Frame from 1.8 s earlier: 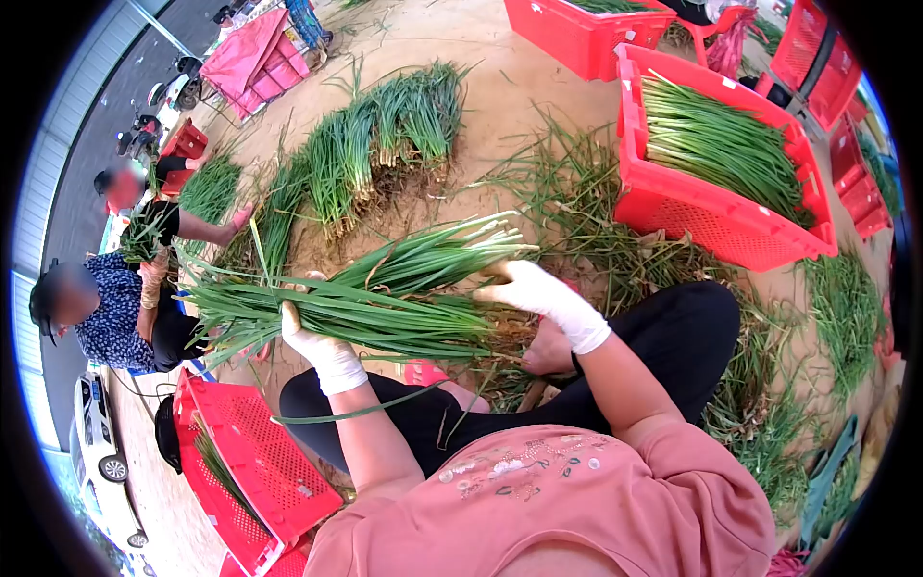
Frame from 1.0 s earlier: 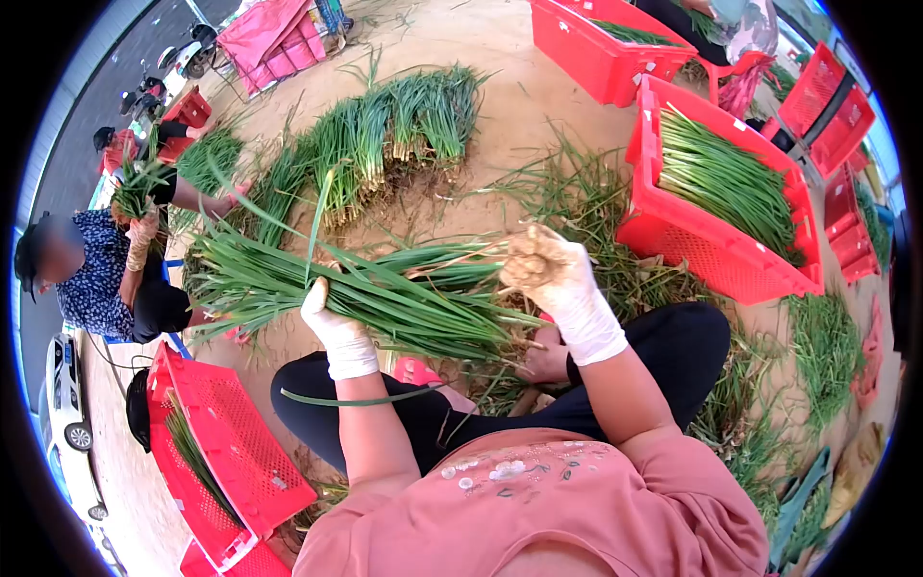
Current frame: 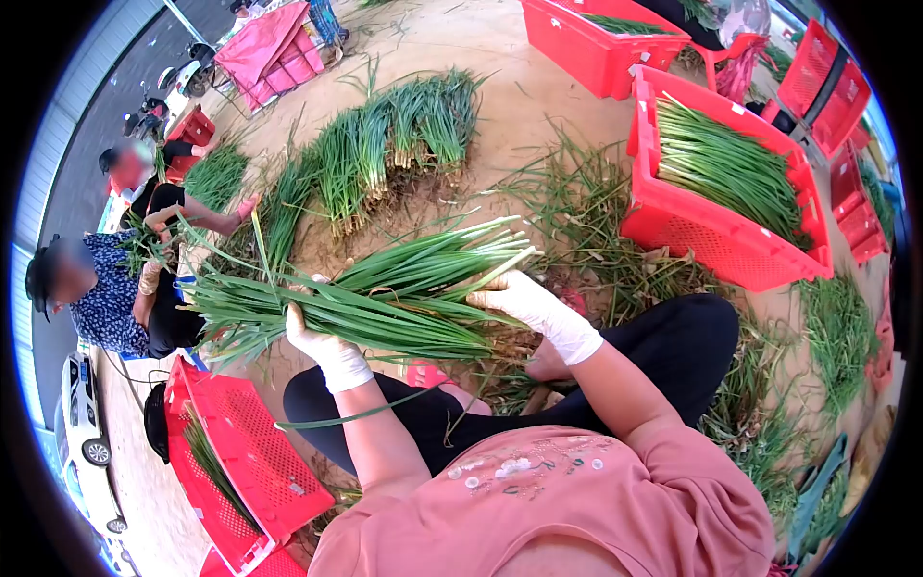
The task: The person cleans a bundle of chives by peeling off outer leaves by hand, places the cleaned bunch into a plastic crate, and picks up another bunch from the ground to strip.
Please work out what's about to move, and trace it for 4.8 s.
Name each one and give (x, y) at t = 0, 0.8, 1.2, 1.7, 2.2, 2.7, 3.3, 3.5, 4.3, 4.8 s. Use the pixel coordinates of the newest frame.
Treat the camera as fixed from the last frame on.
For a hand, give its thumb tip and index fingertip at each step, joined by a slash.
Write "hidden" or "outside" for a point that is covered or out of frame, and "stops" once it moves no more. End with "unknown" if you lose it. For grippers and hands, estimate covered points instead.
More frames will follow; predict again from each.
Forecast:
bundle of green chives: (361, 300) (346, 299) (352, 296) (369, 293) (377, 286) (358, 297) (356, 297) (355, 294) stops
left hand: (288, 305)/(303, 286) (270, 310)/(276, 289) (280, 305)/(286, 284) (278, 300)/(284, 281) (286, 297)/(295, 279) (268, 311)/(276, 296) (283, 303)/(287, 285) (285, 299)/(289, 282) (280, 292)/(288, 272) (276, 289)/(286, 269)
right hand: (472, 302)/(461, 293) (507, 290)/(511, 286) (496, 285)/(488, 280) (512, 280)/(496, 272) (577, 253)/(556, 236) (691, 229)/(688, 218) (471, 301)/(469, 292) (495, 282)/(493, 286) (469, 299)/(474, 297) (537, 290)/(535, 283)

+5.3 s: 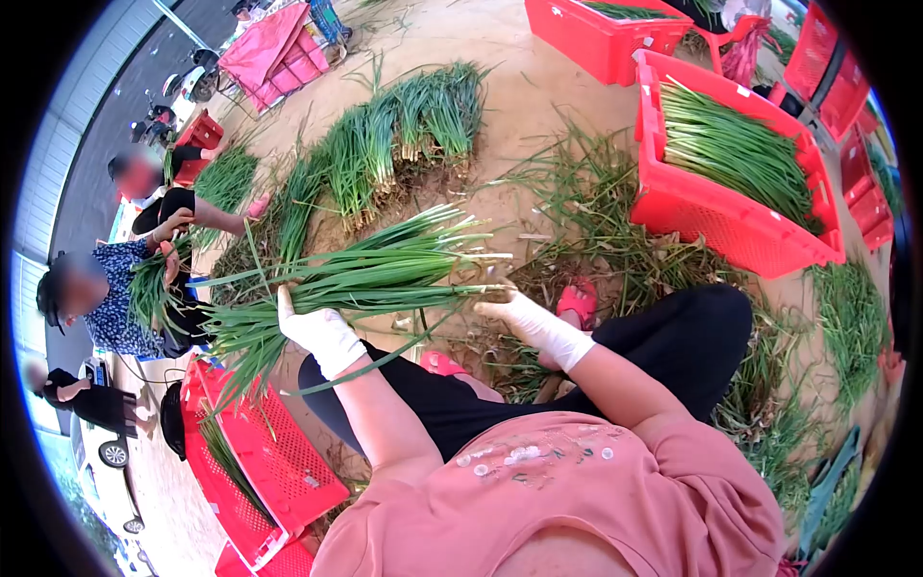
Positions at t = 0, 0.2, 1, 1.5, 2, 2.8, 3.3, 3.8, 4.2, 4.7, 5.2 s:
bundle of green chives: (353, 283) (353, 287) (359, 278) (379, 279) (384, 273) (399, 280) (376, 286) (354, 282) (438, 184) (512, 182) (399, 235)
left hand: (282, 290)/(290, 281) (306, 291)/(294, 279) (334, 272)/(331, 259) (333, 269)/(339, 258) (355, 267)/(362, 251) (381, 267)/(383, 253) (334, 275)/(337, 260) (307, 273)/(312, 262) (456, 163)/(457, 161) (526, 137)/(455, 45) (374, 195)/(382, 181)
right hand: (484, 301)/(484, 284) (516, 288)/(509, 283) (449, 285)/(453, 288) (530, 268)/(530, 261) (470, 285)/(472, 293) (466, 226)/(458, 236) (588, 198)/(574, 207) (645, 226)/(651, 218) (469, 289)/(498, 214) (516, 199)/(489, 196) (439, 249)/(434, 247)

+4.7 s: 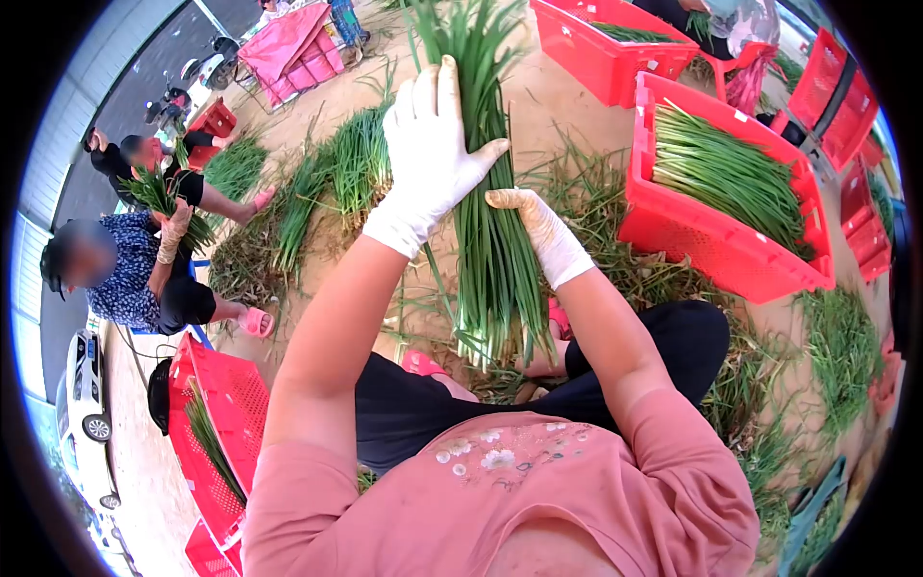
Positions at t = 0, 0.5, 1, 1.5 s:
bundle of green chives: (486, 188) (384, 229) (340, 247) (343, 255)
left hand: (502, 147)/(439, 62) (364, 192)/(374, 180) (305, 219)/(305, 216) (306, 231)/(305, 229)
right hand: (491, 203)/(469, 201) (417, 245)/(416, 244) (516, 256)/(512, 269) (465, 264)/(480, 250)

